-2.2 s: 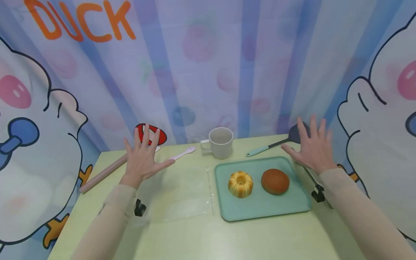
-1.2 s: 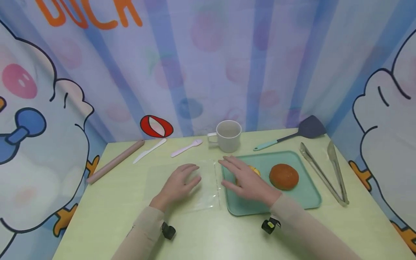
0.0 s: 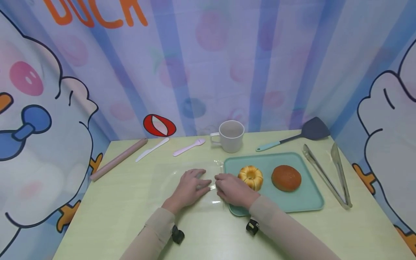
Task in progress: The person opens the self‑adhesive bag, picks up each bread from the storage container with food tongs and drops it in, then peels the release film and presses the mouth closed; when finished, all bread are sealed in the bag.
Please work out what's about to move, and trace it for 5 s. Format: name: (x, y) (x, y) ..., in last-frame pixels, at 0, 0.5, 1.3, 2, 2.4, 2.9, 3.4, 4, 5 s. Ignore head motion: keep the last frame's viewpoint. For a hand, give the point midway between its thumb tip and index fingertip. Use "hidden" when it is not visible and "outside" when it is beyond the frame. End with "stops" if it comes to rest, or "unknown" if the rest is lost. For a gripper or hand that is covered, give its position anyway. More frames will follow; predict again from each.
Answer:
metal food tongs: (332, 176) (332, 176) (332, 176) (332, 176) (332, 176) (332, 176) (332, 176) (330, 172) (329, 163)
left hand: (210, 181) (206, 180) (198, 179) (191, 172) stops
right hand: (216, 185) (216, 186) (217, 187) (215, 184) (216, 177) (252, 161) (294, 158) (320, 166) (326, 168)

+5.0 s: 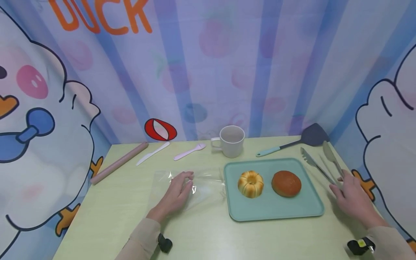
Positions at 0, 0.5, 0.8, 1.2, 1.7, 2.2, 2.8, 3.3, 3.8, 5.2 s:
metal food tongs: (328, 168) (320, 167) (312, 177) (308, 186) (311, 188) (310, 192) (310, 189) (304, 179) (287, 174) (245, 182)
round brown bun: (287, 183) (287, 183) (287, 183) (287, 183) (287, 183) (286, 184) (286, 181) (280, 170) (261, 165) (223, 181)
right hand: (326, 173) (318, 170) (311, 177) (308, 185) (309, 186) (309, 189) (309, 187) (304, 179) (287, 174) (249, 177)

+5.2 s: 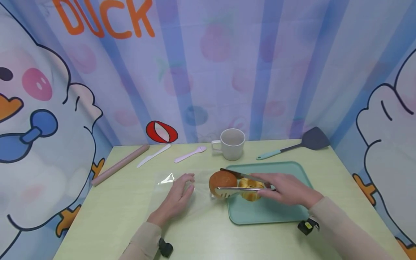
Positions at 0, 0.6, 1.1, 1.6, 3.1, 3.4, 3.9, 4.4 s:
metal food tongs: (244, 184) (240, 186) (231, 187) (228, 187) (216, 188) (214, 189) (213, 189) (220, 186)
round brown bun: (223, 183) (220, 187) (212, 189) (210, 190) (201, 191) (199, 192) (197, 192) (195, 193)
left hand: (194, 180) (196, 180) (199, 180) (198, 181) (204, 182) (204, 179) (202, 178) (199, 176)
right hand: (249, 179) (246, 181) (237, 182) (234, 181) (217, 184) (215, 185) (215, 185) (225, 181)

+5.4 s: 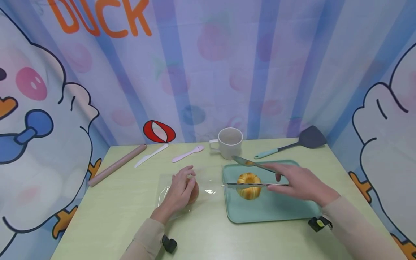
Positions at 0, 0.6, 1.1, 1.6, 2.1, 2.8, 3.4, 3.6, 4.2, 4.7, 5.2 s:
metal food tongs: (257, 176) (274, 186) (273, 190) (274, 187) (269, 178) (258, 177) (251, 181) (247, 183) (239, 182) stops
yellow fluted ring bread: (248, 186) (248, 186) (251, 187) (251, 184) (244, 174) (232, 173) (225, 181) (222, 183) (217, 186) (213, 187) (215, 190)
right hand: (260, 173) (278, 184) (275, 188) (277, 186) (273, 178) (264, 177) (256, 180) (252, 180) (243, 179) stops

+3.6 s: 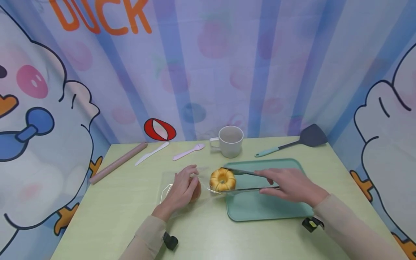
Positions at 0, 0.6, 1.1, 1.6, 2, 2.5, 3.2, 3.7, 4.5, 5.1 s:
metal food tongs: (247, 181) (240, 181) (237, 182) (239, 182) (237, 183) (233, 185) (285, 170) (327, 166) (336, 180) (335, 186)
yellow fluted ring bread: (222, 181) (217, 184) (214, 186) (215, 188) (212, 188) stops
left hand: (198, 172) (198, 174) (199, 174) (200, 174) (200, 174) (196, 176) (196, 174) (199, 168) (209, 159) (214, 161)
right hand: (252, 179) (244, 177) (241, 178) (243, 179) (240, 180) (237, 182) (287, 171) (326, 173) (330, 183) (317, 171)

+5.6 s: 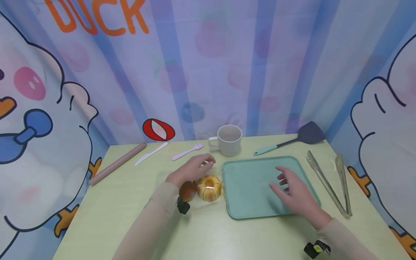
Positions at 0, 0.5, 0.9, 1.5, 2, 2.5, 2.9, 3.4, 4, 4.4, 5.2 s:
clear plastic self-adhesive bag: (192, 190) (192, 190) (193, 190) (193, 190) (194, 189) (194, 189) (198, 188) (204, 187) (207, 180) (205, 171) (201, 168)
round brown bun: (187, 191) (187, 191) (187, 191) (187, 191) (187, 191) (190, 190) (192, 191) (202, 191) (207, 190) (205, 185) (198, 182)
yellow fluted ring bread: (209, 188) (209, 188) (209, 188) (209, 188) (209, 188) (210, 186) (211, 178) (211, 170) (208, 170) (205, 167) (202, 165)
left hand: (214, 161) (214, 163) (216, 165) (215, 166) (215, 166) (212, 162) (205, 155) (197, 153) (188, 151) (179, 148) (173, 150)
right hand: (267, 172) (230, 188) (218, 192) (212, 199) (213, 200) (217, 196) (222, 182) (226, 166) (226, 159) (226, 152) (222, 149)

